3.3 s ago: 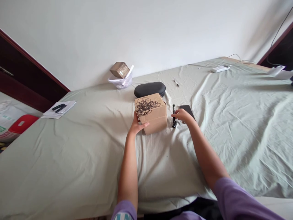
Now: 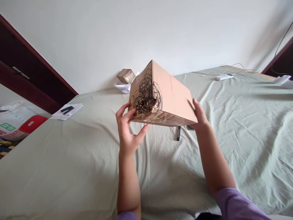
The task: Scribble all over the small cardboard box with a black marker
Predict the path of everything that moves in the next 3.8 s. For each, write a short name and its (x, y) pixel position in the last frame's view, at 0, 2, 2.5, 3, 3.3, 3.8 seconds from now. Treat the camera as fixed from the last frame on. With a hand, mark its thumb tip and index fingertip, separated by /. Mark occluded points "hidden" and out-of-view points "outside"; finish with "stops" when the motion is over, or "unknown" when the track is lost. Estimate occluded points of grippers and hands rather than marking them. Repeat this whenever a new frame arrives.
scribbled cardboard box: (161, 97) hidden hidden (172, 83) (163, 116) (156, 122)

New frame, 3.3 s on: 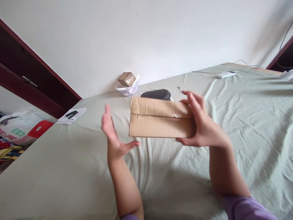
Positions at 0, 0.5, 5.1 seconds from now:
scribbled cardboard box: (162, 118) (155, 124) (153, 111)
left hand: (143, 148)/(103, 113) (127, 157)/(109, 122) (153, 134)/(123, 105)
right hand: (175, 140)/(185, 93) (179, 148)/(190, 89) unknown

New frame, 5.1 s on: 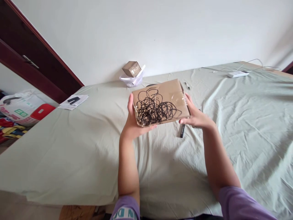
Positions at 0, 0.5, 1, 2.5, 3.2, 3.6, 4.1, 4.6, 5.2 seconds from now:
scribbled cardboard box: (160, 103) (161, 114) (162, 114) (168, 108) (165, 108) (155, 108) (155, 108) stops
black marker: (183, 130) (182, 129) (183, 118) (185, 118) (187, 114) (186, 109) (185, 108) (188, 123) (206, 130)
black marker cap: hidden hidden hidden hidden hidden (177, 117) (179, 105) (169, 121) (158, 117)
left hand: (158, 127)/(130, 94) (159, 122)/(143, 99) (159, 122)/(145, 100) (166, 126)/(153, 103) (165, 125)/(151, 103) (158, 114)/(138, 99) (149, 109)/(141, 99) (173, 122)/(173, 119) (151, 113)/(158, 116)

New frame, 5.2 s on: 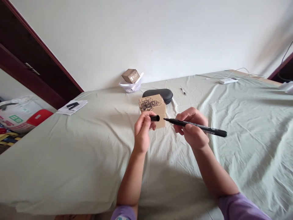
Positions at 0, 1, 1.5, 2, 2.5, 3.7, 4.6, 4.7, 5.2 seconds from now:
black marker: (195, 126) (156, 128) (154, 134) (162, 121) (172, 112) (172, 120) stops
black marker cap: (155, 118) (135, 126) (134, 124) (143, 118) (168, 110) (169, 115) stops
black smartphone: (193, 121) (193, 121) (193, 121) (193, 121) (193, 121) hidden (187, 115) (187, 115) (185, 114)
left hand: (149, 114)/(155, 117) (157, 131)/(150, 127) (146, 114)/(137, 128) (155, 112)/(151, 112) (143, 115)/(132, 106) (153, 125)/(143, 114) stops

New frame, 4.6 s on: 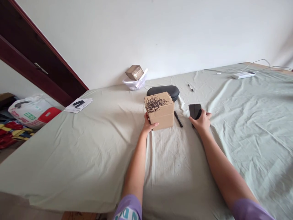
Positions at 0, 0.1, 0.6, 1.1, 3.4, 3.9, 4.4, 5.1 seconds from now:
black marker: (178, 119) (178, 119) (178, 119) (178, 119) (178, 119) (178, 119) (178, 119) (183, 113)
black smartphone: (195, 114) (196, 114) (193, 113) (194, 113) (168, 120) (196, 112) (194, 119) (196, 118)
right hand: (190, 118)/(201, 110) (190, 117)/(202, 109) (188, 117)/(199, 107) (188, 117)/(200, 108) (175, 111)/(159, 112) (198, 103)/(195, 106) (196, 112)/(198, 111) (182, 115)/(183, 114)

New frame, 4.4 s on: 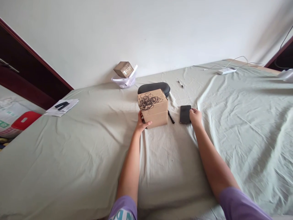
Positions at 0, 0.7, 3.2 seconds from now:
scribbled cardboard box: (153, 108) (153, 108) (179, 93)
black marker: (171, 117) (175, 110) hidden
left hand: (152, 122)/(142, 110) (152, 122)/(142, 110) (158, 125)/(154, 114)
right hand: (187, 108)/(188, 107) (174, 111)/(174, 110) (183, 122)/(174, 106)

